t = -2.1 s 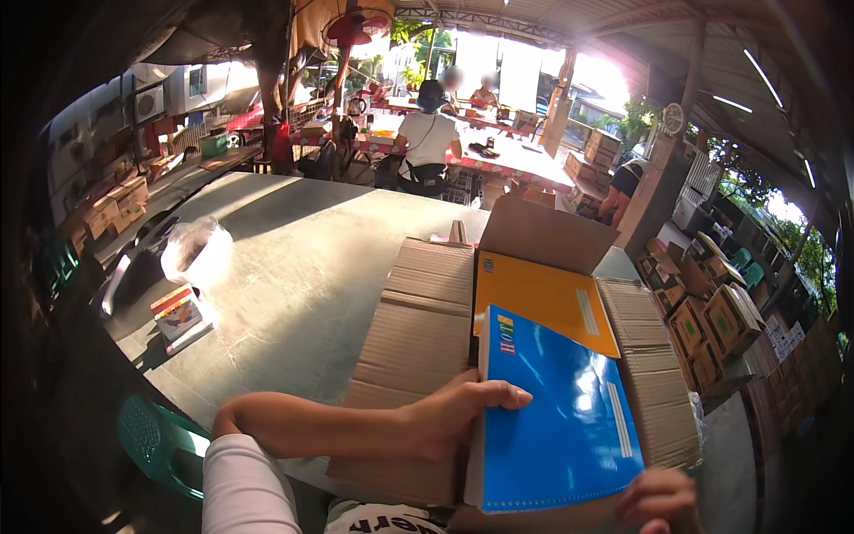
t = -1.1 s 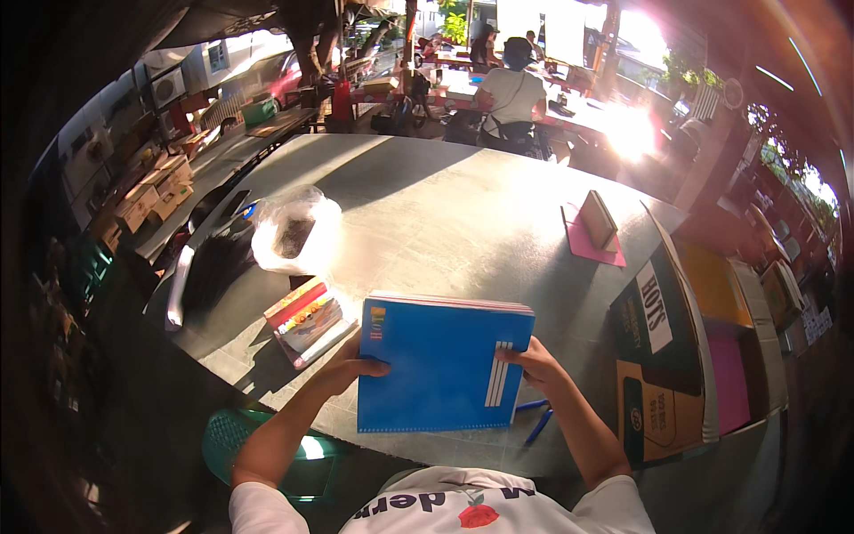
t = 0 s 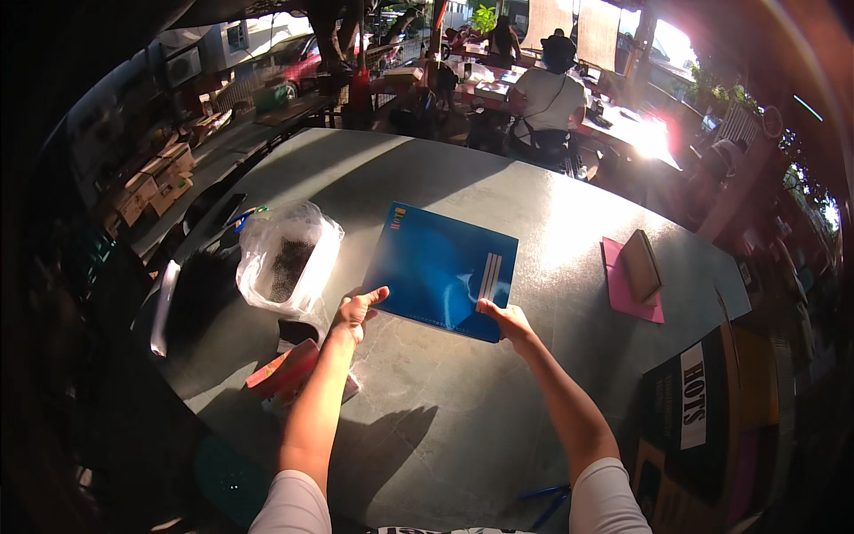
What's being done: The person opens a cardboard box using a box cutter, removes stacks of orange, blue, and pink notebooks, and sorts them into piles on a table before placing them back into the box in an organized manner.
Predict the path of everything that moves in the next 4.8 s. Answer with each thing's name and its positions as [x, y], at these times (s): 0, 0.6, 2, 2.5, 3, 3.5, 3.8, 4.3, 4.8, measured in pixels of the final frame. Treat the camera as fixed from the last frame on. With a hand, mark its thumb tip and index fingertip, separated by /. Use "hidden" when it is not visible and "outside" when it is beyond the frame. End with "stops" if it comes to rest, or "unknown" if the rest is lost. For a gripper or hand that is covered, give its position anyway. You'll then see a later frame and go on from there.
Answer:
stack of blue notebooks: [440, 271] [433, 287] [424, 278] stops
stack of orange notebooks: [757, 374] [757, 374] [751, 372] [776, 373] [762, 390] [796, 409] hidden [467, 365] [433, 284]
left hand: [382, 295]/[381, 292] [382, 301]/[356, 283] [732, 410]/[767, 399] [763, 380]/[797, 364] [766, 419]/[783, 389] [577, 427]/[576, 401] [610, 407]/[603, 403] [420, 282]/[455, 300] [403, 269]/[402, 271]
right hand: [478, 304]/[479, 319] [510, 371]/[515, 362] [745, 468]/[744, 463] [765, 397]/[742, 393] [759, 378]/[741, 372] unknown

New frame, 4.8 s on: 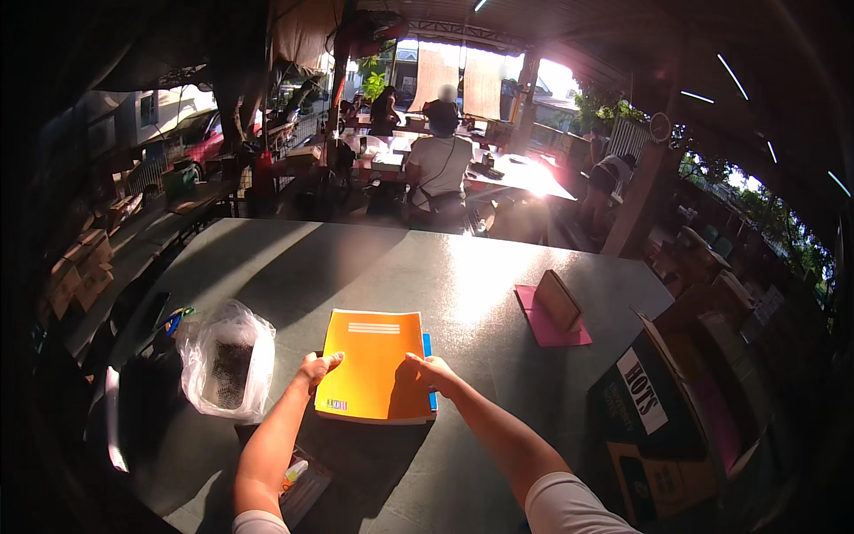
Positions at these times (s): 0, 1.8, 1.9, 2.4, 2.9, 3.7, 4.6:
stack of orange notebooks: [374, 364] [396, 336] [385, 335] [365, 344] [370, 362] [380, 362] [380, 362]
blue-handled cutting pliers: [559, 522] [559, 522] [559, 522] [541, 514] [520, 413] [398, 374] [398, 374]
pink sheet: [718, 421] [718, 421] [718, 421] [718, 421] [718, 421] [718, 421] [729, 383]
left hand: [343, 355]/[341, 358] [415, 369]/[409, 357] [418, 373]/[414, 356] [388, 392]/[388, 381] [403, 422]/[395, 402] [397, 472]/[388, 463] [583, 465]/[573, 434]
right hand: [409, 352]/[407, 365] [734, 438]/[733, 434] [750, 440]/[752, 432] outside [503, 453]/[511, 444] [727, 353]/[730, 355] [724, 340]/[726, 337]

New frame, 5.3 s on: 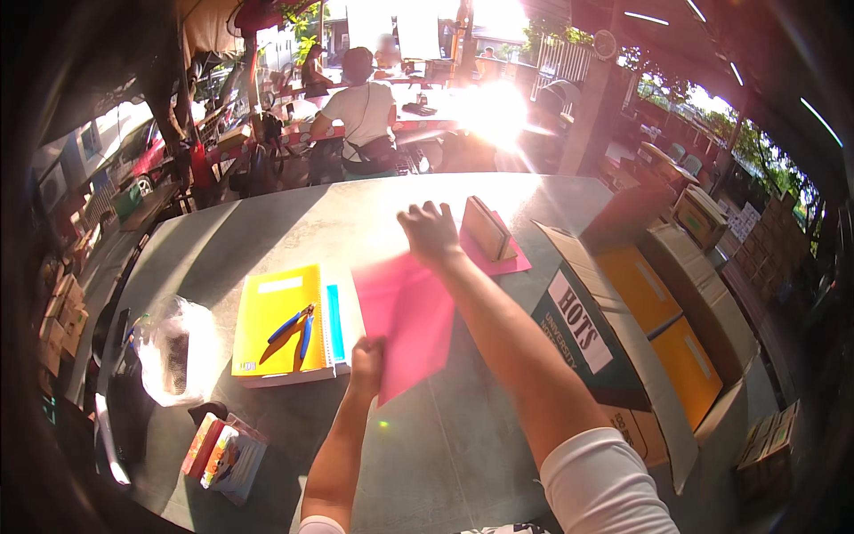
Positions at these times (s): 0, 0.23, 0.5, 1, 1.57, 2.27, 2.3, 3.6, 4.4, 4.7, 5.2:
stack of orange notebooks: [686, 370] [686, 370] [686, 370] [686, 370] [686, 370] [686, 370] [686, 370] [686, 370] [661, 367] [657, 369] [651, 371]
pink sheet: [404, 320] [424, 357] [424, 333] [474, 239] [484, 258] [475, 243] [474, 241] hidden hidden hidden hidden
brown wooden block: [487, 228] [487, 228] [481, 231] [508, 173] [490, 231] [484, 221] [484, 221] hidden hidden hidden hidden
left hand: [382, 339]/[385, 336] [383, 371]/[382, 361] [382, 357]/[383, 338] [448, 245]/[436, 244] [461, 267]/[451, 259] [463, 269]/[455, 264] [464, 268]/[455, 263] [685, 518]/[706, 497] [684, 451]/[683, 437] [678, 449]/[683, 432] [676, 455]/[673, 440]
right hand: [406, 237]/[401, 218] [461, 273]/[480, 253] [487, 258]/[523, 248] [506, 192]/[519, 190] [488, 259]/[511, 257] [481, 273]/[495, 266] [482, 271]/[496, 265] [688, 427]/[695, 410] [667, 433]/[640, 417] [665, 421]/[631, 408] [675, 413]/[640, 399]

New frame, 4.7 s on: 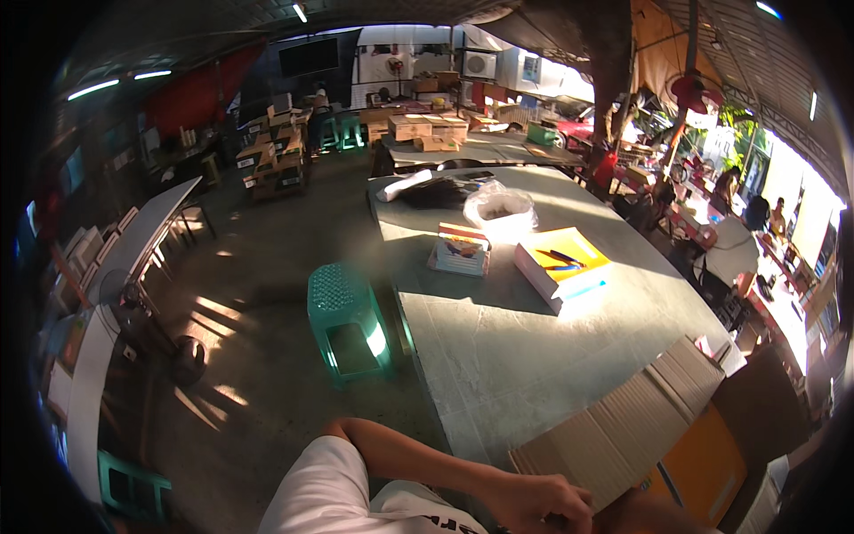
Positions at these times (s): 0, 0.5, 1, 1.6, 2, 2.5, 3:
stack of orange notebooks: outside [633, 533] outside outside [673, 521] outside outside
left hand: outside [551, 533]/[572, 527] [677, 497]/[650, 507] [677, 486]/[659, 511] [699, 480]/[683, 484] [710, 504]/[681, 520] [654, 511]/[700, 518]
right hand: outside/[595, 510] outside/[601, 529] outside outside outside outside outside

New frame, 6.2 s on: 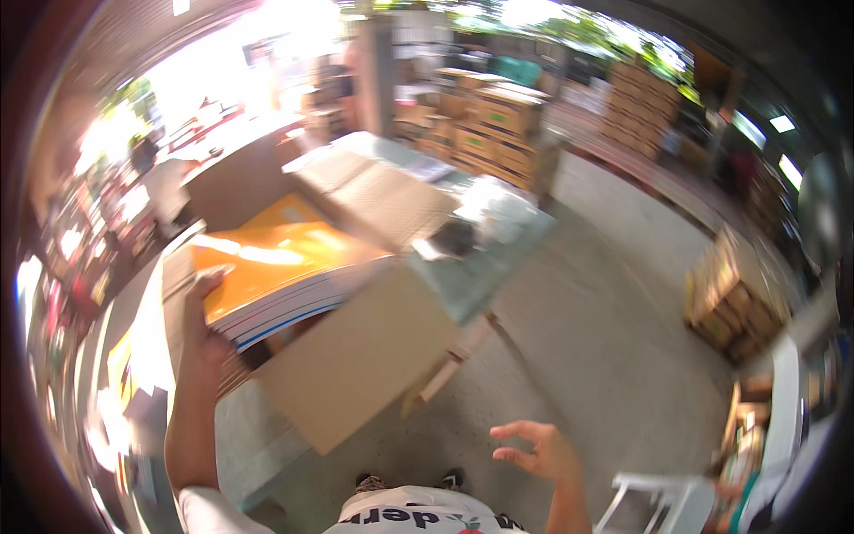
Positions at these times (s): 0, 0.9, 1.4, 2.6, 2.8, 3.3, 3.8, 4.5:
stack of orange notebooks: [284, 274] [141, 465] [145, 358] [109, 371] stops
stack of orange notebooks: [287, 214] [287, 214] [287, 214] [287, 214] [287, 214] [287, 214] [273, 241] [265, 247]
blue-handled cutting pliers: hidden [93, 391] hidden [107, 372] [104, 373] stops
left hand: [208, 292]/[215, 277] [128, 494]/[131, 478] [91, 373]/[107, 368] [116, 385]/[113, 382] [109, 387]/[105, 381] [173, 294]/[168, 273] [292, 287]/[309, 241] [284, 296]/[297, 241]
right hand: [486, 456]/[487, 435] [199, 417]/[198, 451] [174, 367]/[163, 372] [139, 343]/[148, 336] [164, 424]/[164, 408] [265, 341]/[287, 335] [284, 364]/[305, 366] [336, 318]/[313, 301]

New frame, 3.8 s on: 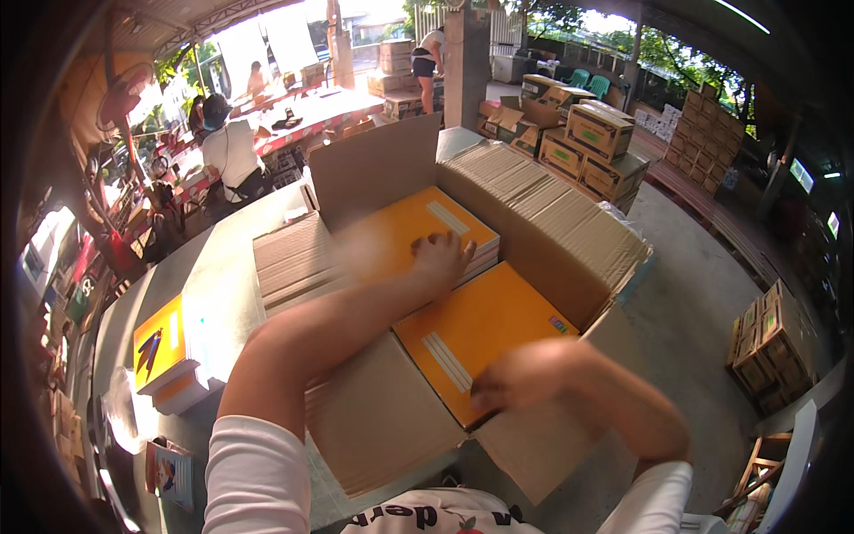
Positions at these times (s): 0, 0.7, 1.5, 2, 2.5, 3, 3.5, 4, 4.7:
stack of orange notebooks: [420, 234] [413, 238] [426, 220] [427, 237] [507, 171] [168, 186] [176, 331] [173, 333] [153, 336]
blue-handled cutting pliers: [149, 350] [149, 350] [149, 350] [149, 350] [149, 347] [123, 324] [92, 471] [161, 442] [217, 472]
left hand: [442, 291]/[469, 243] [432, 300]/[459, 241] [427, 230]/[446, 193] [271, 273]/[254, 249] [167, 356]/[161, 354] [125, 354]/[127, 354] [98, 485]/[102, 487] [165, 468]/[161, 460] [175, 479]/[168, 475]
right hand: [475, 393]/[483, 392] [502, 336]/[467, 311] [457, 298]/[450, 288] [433, 240]/[440, 251] [541, 187]/[529, 177] [147, 182]/[156, 176] [176, 306]/[176, 313] [178, 303]/[180, 307] [185, 373]/[158, 345]

